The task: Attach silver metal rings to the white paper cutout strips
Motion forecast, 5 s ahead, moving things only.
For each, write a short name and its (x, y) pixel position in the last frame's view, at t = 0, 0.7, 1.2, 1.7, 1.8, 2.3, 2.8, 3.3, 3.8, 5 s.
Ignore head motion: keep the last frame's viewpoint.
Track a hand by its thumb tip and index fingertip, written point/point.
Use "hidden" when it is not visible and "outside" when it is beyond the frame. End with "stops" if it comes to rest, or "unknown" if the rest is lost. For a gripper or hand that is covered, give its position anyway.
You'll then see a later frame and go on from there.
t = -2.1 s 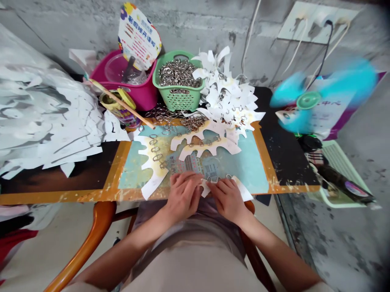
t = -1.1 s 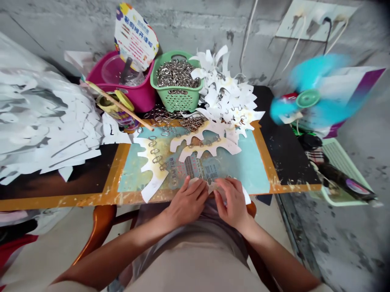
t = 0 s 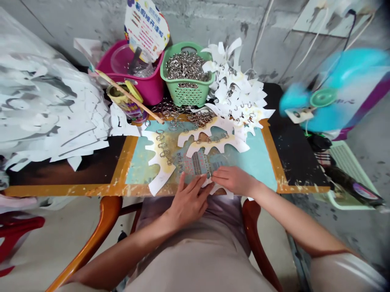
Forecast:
white paper cutout strip with rings: (214, 186) (215, 188) (221, 186) (212, 186) (214, 184) (209, 180) (209, 182) (213, 184) (203, 177) (205, 206)
left hand: (205, 197)/(213, 185) (196, 199)/(213, 188) (203, 201)/(216, 187) (196, 197)/(209, 181) (196, 196)/(209, 178) (199, 194)/(208, 178) (198, 195)/(209, 183) (197, 191)/(207, 176) (194, 185)/(188, 162) (202, 190)/(197, 205)
right hand: (216, 182)/(211, 182) (222, 187)/(212, 181) (230, 177)/(221, 169) (219, 187)/(213, 174) (221, 187)/(216, 173) (215, 188)/(212, 172) (213, 189)/(211, 172) (221, 177)/(222, 166) (208, 184)/(212, 170) (220, 206)/(212, 208)

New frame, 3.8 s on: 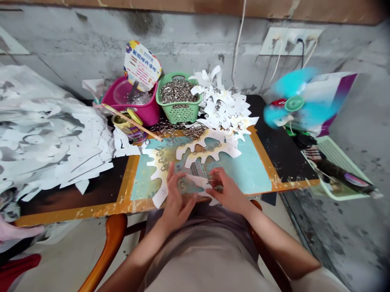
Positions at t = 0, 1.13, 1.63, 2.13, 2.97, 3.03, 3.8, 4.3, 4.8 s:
white paper cutout strip with rings: (202, 183) (205, 207) (203, 207) (199, 225) (201, 216) (201, 211) (204, 202) (204, 194) (201, 188)
left hand: (195, 192)/(187, 171) (201, 192)/(198, 208) unknown
right hand: (208, 190)/(209, 176) (216, 203)/(212, 208) (209, 189)/(213, 202) (204, 221)/(213, 225) (212, 220)/(198, 208) (209, 217)/(197, 193) (212, 194)/(205, 197) (213, 196)/(205, 176) (214, 188)/(211, 173)

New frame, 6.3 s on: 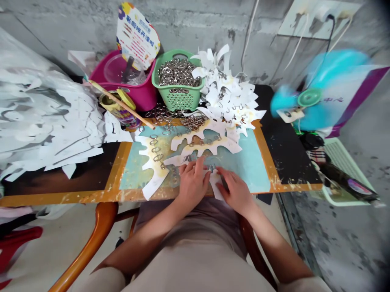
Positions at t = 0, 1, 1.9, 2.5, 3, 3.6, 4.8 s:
white paper cutout strip with rings: (207, 172) (201, 169) (201, 170) (202, 169) (204, 171) (205, 174) (221, 216)
left hand: (207, 171)/(206, 158) (205, 173)/(207, 163) (208, 180)/(215, 168) (212, 171)/(210, 175) (210, 182)/(213, 180) (204, 186)/(212, 178) (209, 197)/(200, 209)
right hand: (220, 183)/(216, 168) (223, 183)/(213, 172) (218, 179)/(215, 175) (219, 174)/(217, 174) (221, 179)/(215, 177) (216, 176)/(219, 175) (234, 187)/(223, 203)

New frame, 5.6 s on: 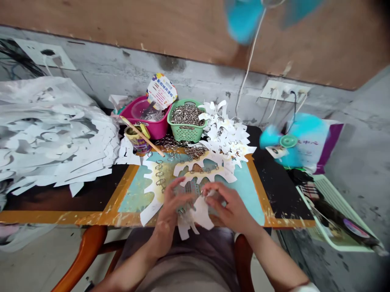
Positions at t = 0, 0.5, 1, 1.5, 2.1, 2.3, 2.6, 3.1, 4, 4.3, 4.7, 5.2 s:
white paper cutout strip with rings: (198, 211) (221, 139) hidden hidden hidden hidden hidden hidden hidden hidden hidden hidden
white paper cutout strip with rings: (209, 174) (209, 174) (207, 174) (208, 194) (204, 198) (205, 198) (204, 202) (211, 203) (214, 204) stops
left hand: (170, 217)/(191, 199) (163, 212)/(166, 189) (209, 201)/(212, 205) (216, 197)/(212, 200) (210, 206)/(203, 201) (210, 206)/(203, 202) (211, 217)/(206, 211) (213, 205)/(220, 197) (217, 206)/(217, 211) (216, 206)/(216, 211) (215, 207)/(217, 211) (216, 209)/(217, 213)
right hand: (208, 198)/(203, 189) (223, 125)/(221, 125) (225, 174)/(223, 168) (217, 213)/(221, 194) (215, 205)/(214, 202) (214, 205)/(212, 203) (216, 205)/(214, 205) (221, 205)/(218, 207) (223, 206)/(219, 209) (223, 211)/(221, 213) (226, 207)/(217, 205) (221, 205)/(217, 207)

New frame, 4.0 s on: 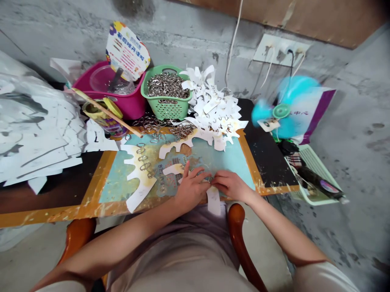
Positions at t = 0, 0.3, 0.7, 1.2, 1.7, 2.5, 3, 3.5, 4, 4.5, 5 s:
left hand: (208, 184)/(209, 189) (207, 184)/(208, 189) (207, 185)/(209, 189) (208, 187)/(209, 191) (207, 185)/(209, 189) (208, 187)/(209, 191) (208, 188)/(214, 189) (206, 188)/(214, 187) (207, 180)/(216, 181) (202, 182)/(209, 185) (209, 189)/(210, 186)
right hand: (214, 184)/(211, 187) (215, 188)/(213, 190) (217, 184)/(209, 183) (212, 183)/(209, 185) (215, 185)/(209, 185) (216, 186)/(213, 189) (225, 189)/(218, 187) (220, 194)/(216, 183) (219, 193)/(215, 183) (216, 194)/(210, 189) (214, 189)/(212, 188)

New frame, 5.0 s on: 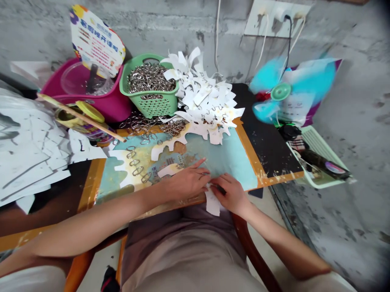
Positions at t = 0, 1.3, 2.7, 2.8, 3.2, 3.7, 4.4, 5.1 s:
white paper cutout strip with rings: (204, 183) (201, 182) (197, 189) (194, 192) (185, 185) (181, 185) (173, 186) (172, 180)
left hand: (208, 187)/(209, 184) (195, 197)/(204, 189) (180, 195)/(190, 202) (182, 188)/(188, 189) (184, 188)/(180, 187) (177, 186)/(172, 184) (174, 186)/(169, 184) (175, 189)/(171, 186)
right hand: (214, 186)/(211, 185) (212, 185)/(213, 186) (210, 190)/(217, 172) (208, 194)/(213, 176) (197, 183)/(197, 173) (188, 181)/(190, 172) (190, 188)/(188, 186) (183, 186)/(183, 185)

